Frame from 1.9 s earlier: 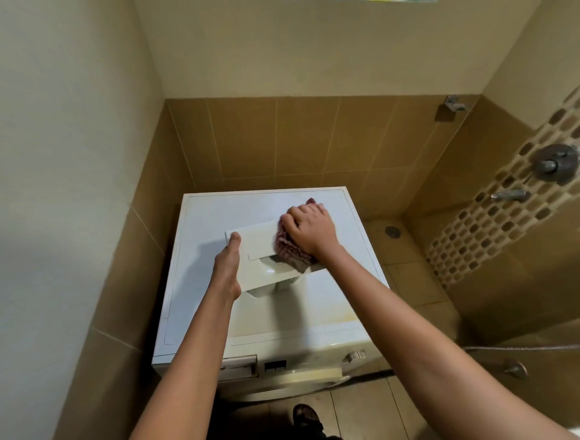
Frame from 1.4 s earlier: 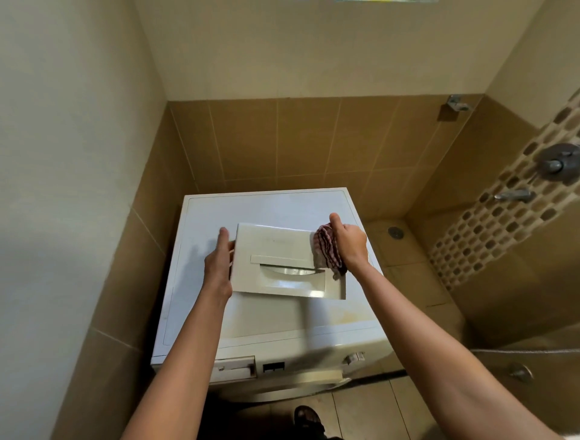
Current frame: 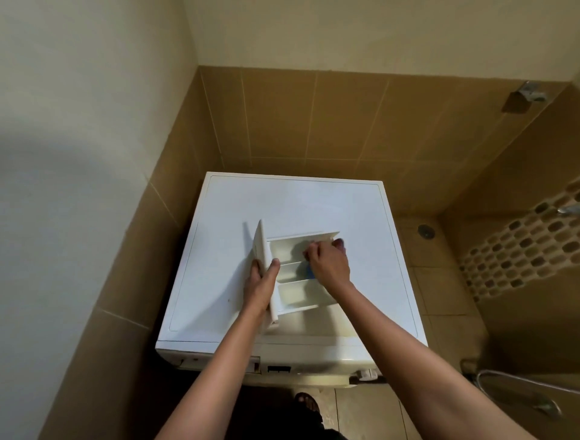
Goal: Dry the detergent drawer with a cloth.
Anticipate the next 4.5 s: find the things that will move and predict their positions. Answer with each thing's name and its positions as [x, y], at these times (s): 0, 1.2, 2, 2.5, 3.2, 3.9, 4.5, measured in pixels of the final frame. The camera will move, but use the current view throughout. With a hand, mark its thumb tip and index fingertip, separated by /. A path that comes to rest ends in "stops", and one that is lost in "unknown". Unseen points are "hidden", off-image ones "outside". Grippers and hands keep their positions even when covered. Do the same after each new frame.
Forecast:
cream detergent drawer with blue insert: [292, 273] [293, 283] [281, 239] [273, 209] [283, 220] [286, 222] [289, 196]
red checked cloth: [333, 246] [287, 252] [250, 276] [292, 264] [279, 267] [310, 261] [277, 276]
right hand: [317, 243]/[308, 258] [300, 230]/[285, 236] [240, 251]/[228, 237] [300, 263]/[283, 258] [294, 276]/[276, 273] [315, 275]/[304, 271] [290, 260]/[283, 242]

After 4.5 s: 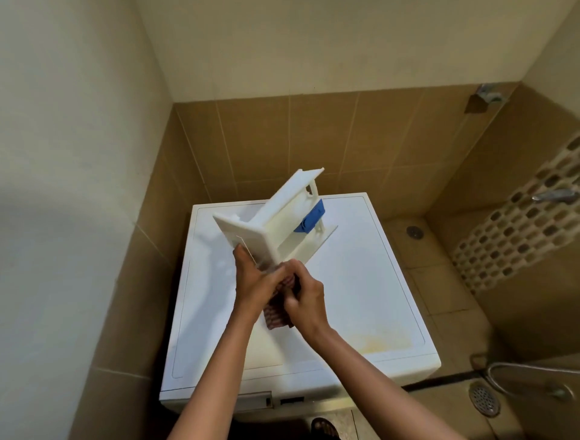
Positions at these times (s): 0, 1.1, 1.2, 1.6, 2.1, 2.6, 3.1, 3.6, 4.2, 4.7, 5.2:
cream detergent drawer with blue insert: [279, 223] [278, 265] [280, 268] [279, 272] [284, 274] [285, 268] [290, 268] [287, 269] [292, 284] [293, 284] [288, 280]
red checked cloth: [278, 305] [269, 271] [267, 268] [274, 284] [281, 314] [287, 307] [288, 303] [289, 292] [289, 300] [288, 296] [283, 295]
left hand: [295, 260]/[258, 241] [266, 244]/[248, 246] [269, 244]/[249, 247] [284, 255]/[255, 244] [287, 259]/[260, 244] [309, 251]/[277, 227] [324, 253]/[285, 223] [273, 246]/[248, 246] [278, 274]/[282, 272] [270, 268]/[277, 272] [259, 265]/[267, 275]
right hand: [289, 286]/[280, 269] [264, 271]/[259, 259] [257, 281]/[251, 274] [257, 290]/[258, 293] [282, 302]/[273, 297] [287, 295]/[283, 288] [284, 287]/[287, 290] [291, 286]/[289, 293] [284, 278]/[286, 278] [289, 284]/[290, 281] [283, 282]/[281, 269]

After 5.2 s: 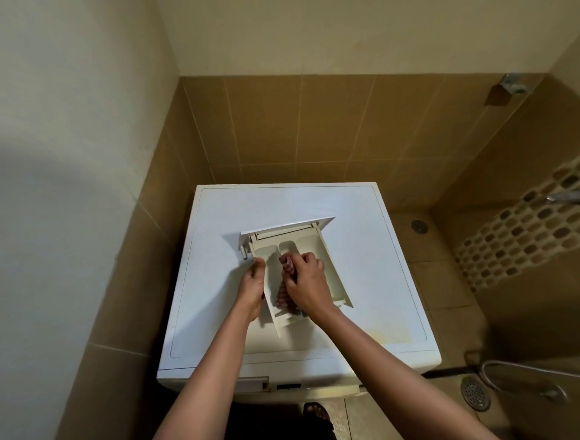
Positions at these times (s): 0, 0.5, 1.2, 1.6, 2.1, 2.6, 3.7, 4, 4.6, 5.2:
red checked cloth: [286, 283] [275, 264] [272, 293] [274, 299] [261, 264] [266, 278] [287, 245] [286, 252] [282, 253] [313, 281]
left hand: [263, 251]/[270, 262] [258, 275]/[245, 260] [260, 286]/[255, 273] [259, 287]/[257, 273] [257, 288]/[259, 275] [258, 284]/[256, 274] [262, 280]/[258, 270] stops
right hand: [286, 270]/[285, 256] [277, 262]/[276, 247] [272, 296]/[271, 286] [280, 312]/[283, 299] [260, 265]/[265, 268] [266, 293]/[265, 280] [287, 267]/[286, 251] [287, 269]/[291, 256] [292, 267]/[289, 250] [330, 287]/[319, 282]

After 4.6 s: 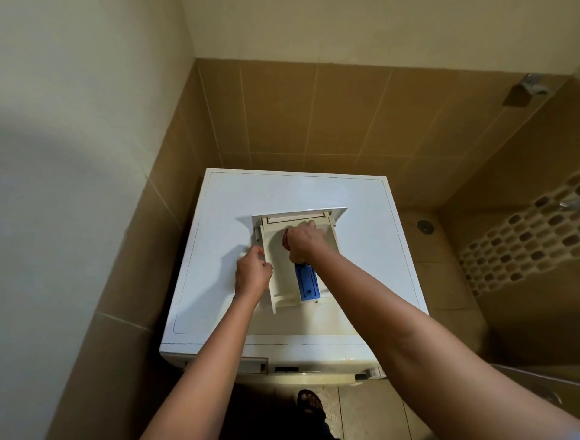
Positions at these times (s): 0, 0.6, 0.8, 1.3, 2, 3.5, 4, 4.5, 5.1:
red checked cloth: [288, 239] [318, 267] [324, 227] [327, 238] [335, 265] [302, 249] [309, 272] [310, 269] [294, 243]
left hand: [263, 265]/[263, 255] [263, 261]/[262, 258] [266, 262]/[263, 259] [263, 265]/[257, 244] [262, 266]/[258, 247] [265, 261]/[264, 252] stops
right hand: [298, 252]/[296, 236] [335, 274]/[324, 269] [339, 242]/[333, 224] [322, 273]/[318, 246] [319, 287]/[327, 284] [302, 264]/[296, 262] [310, 305]/[307, 281] [305, 288]/[306, 274] [289, 259]/[296, 248]

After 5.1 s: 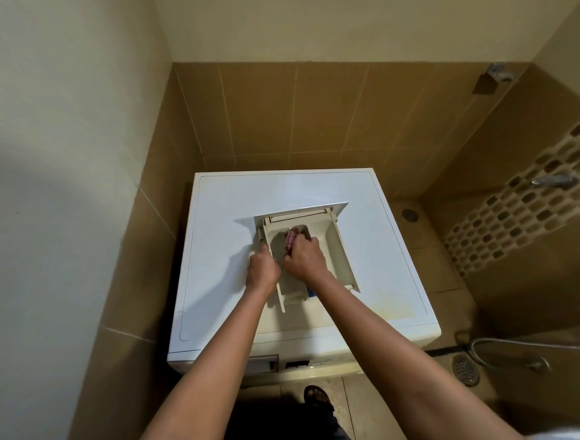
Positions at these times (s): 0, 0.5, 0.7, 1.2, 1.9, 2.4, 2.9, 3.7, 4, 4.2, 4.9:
red checked cloth: [294, 239] [295, 238] [294, 240] [283, 266] [291, 291] [294, 290] [304, 302] [329, 288] [352, 277] [353, 268] [399, 203]
left hand: [271, 260]/[266, 251] [269, 258]/[270, 253] [270, 260]/[270, 251] [275, 262]/[270, 255] [269, 275]/[267, 275] [269, 274]/[267, 282] [272, 276]/[269, 277] [278, 268]/[278, 269] [297, 289]/[273, 262] [288, 325]/[289, 279] [300, 249]/[290, 241]
right hand: [290, 256]/[296, 244] [295, 250]/[297, 247] [291, 250]/[299, 242] [286, 275]/[273, 258] [281, 302]/[284, 295] [284, 308]/[285, 298] [298, 304]/[307, 302] [330, 285]/[328, 280] [352, 284]/[360, 277] [358, 277]/[361, 275] [389, 204]/[388, 187]

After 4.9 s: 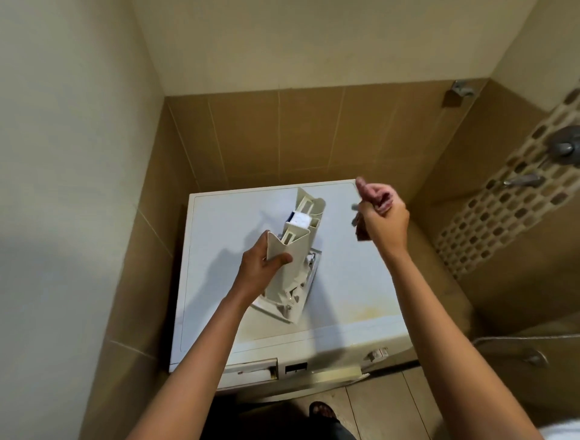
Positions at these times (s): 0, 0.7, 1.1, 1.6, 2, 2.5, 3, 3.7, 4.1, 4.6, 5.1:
cream detergent drawer with blue insert: [293, 257] [287, 258] [285, 255] [287, 252] [283, 235] [286, 234] [292, 250] [285, 265] [291, 265] [288, 266] [296, 264]
red checked cloth: [372, 203] [312, 218] [321, 209] [288, 215] [283, 247] [284, 226] [277, 240] [278, 229] [316, 257] [308, 231] [336, 266]
left hand: [289, 252]/[279, 246] [279, 260]/[266, 259] [275, 244]/[264, 232] [275, 224]/[270, 215] [259, 212]/[270, 210] [259, 206]/[274, 210] [241, 230]/[260, 229] [235, 253]/[254, 250] [280, 248]/[257, 252] [275, 248]/[256, 256] [283, 247]/[262, 257]
right hand: [364, 205]/[361, 190] [319, 216]/[312, 221] [312, 213]/[307, 202] [281, 223]/[277, 202] [279, 262]/[281, 229] [279, 243]/[281, 212] [274, 253]/[277, 223] [274, 249]/[279, 219] [317, 231]/[319, 230] [309, 248]/[304, 223] [324, 282]/[336, 264]

